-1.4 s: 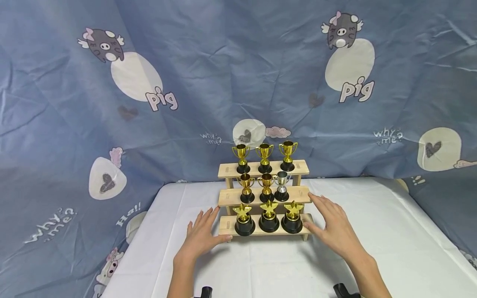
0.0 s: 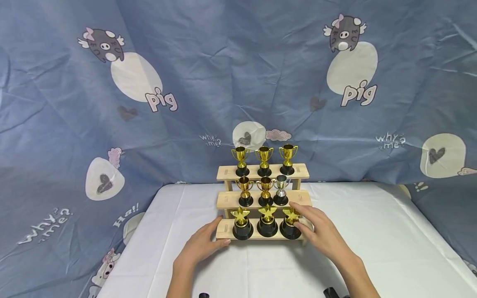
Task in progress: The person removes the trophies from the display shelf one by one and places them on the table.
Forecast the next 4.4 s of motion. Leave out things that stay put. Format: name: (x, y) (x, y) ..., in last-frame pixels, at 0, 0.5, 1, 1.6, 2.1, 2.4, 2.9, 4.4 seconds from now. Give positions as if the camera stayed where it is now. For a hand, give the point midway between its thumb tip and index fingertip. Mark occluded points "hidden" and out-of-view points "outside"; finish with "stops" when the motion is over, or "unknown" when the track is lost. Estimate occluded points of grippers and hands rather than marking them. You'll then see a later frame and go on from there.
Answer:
gold star trophy with black base: (291, 224) (292, 225) (301, 224) (312, 220) (321, 216) (324, 217) (324, 221) (323, 223)
right hand: (288, 213) (291, 214) (299, 210) (311, 205) (321, 203) (324, 203) stops

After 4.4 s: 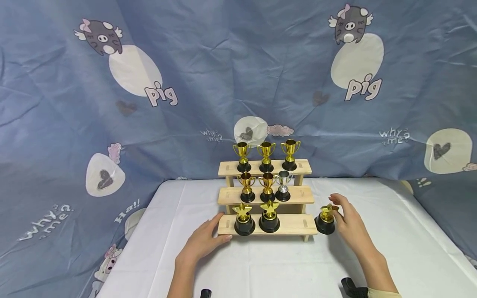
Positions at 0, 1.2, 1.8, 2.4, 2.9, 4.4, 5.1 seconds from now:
gold star trophy with black base: (270, 218) (270, 218) (270, 218) (270, 218) (269, 219) (297, 216) (318, 209)
right hand: (327, 202) (290, 206) (276, 207) (266, 207) (265, 209) (297, 203) (321, 196)

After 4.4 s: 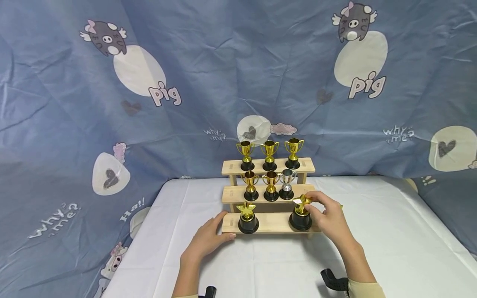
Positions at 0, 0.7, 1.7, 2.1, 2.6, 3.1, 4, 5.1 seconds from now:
gold star trophy with black base: (300, 214) (321, 207) (347, 206) (350, 206) (351, 209) (350, 213) (349, 212) (343, 211)
right hand: (300, 201) (325, 195) (350, 192) (354, 194) (355, 198) (352, 202) (354, 203) (346, 192)

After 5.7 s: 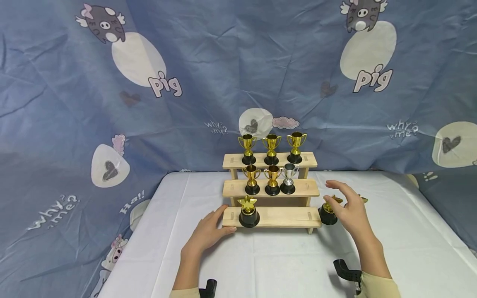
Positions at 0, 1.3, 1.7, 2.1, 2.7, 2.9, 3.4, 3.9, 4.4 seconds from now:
right hand: (320, 188) (285, 198) (278, 200) (270, 202) (262, 202) (261, 202) (255, 201) (248, 201) (245, 204)

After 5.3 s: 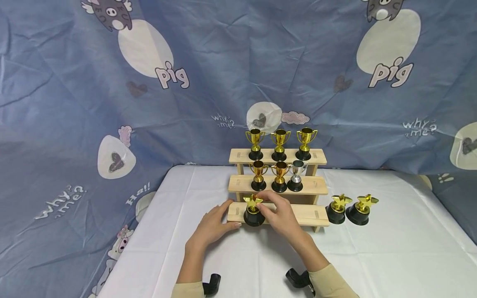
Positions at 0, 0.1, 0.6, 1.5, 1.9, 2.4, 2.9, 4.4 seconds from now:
gold star trophy with black base: (254, 211) (254, 211) (258, 211) (273, 206) (278, 203) (290, 198) (300, 197) (333, 194)
right hand: (251, 201) (251, 201) (254, 200) (271, 195) (278, 192) (291, 187) (301, 184) (337, 179)

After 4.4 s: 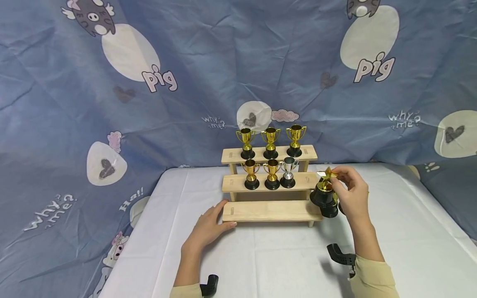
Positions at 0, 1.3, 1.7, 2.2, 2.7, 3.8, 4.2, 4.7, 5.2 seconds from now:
gold star trophy with black base: (323, 189) (358, 189) (370, 189) (379, 190) (384, 189) (378, 200) (375, 202) stops
right hand: (327, 174) (365, 174) (378, 175) (389, 176) (398, 176) (385, 189) (380, 192) (381, 191) (379, 182)

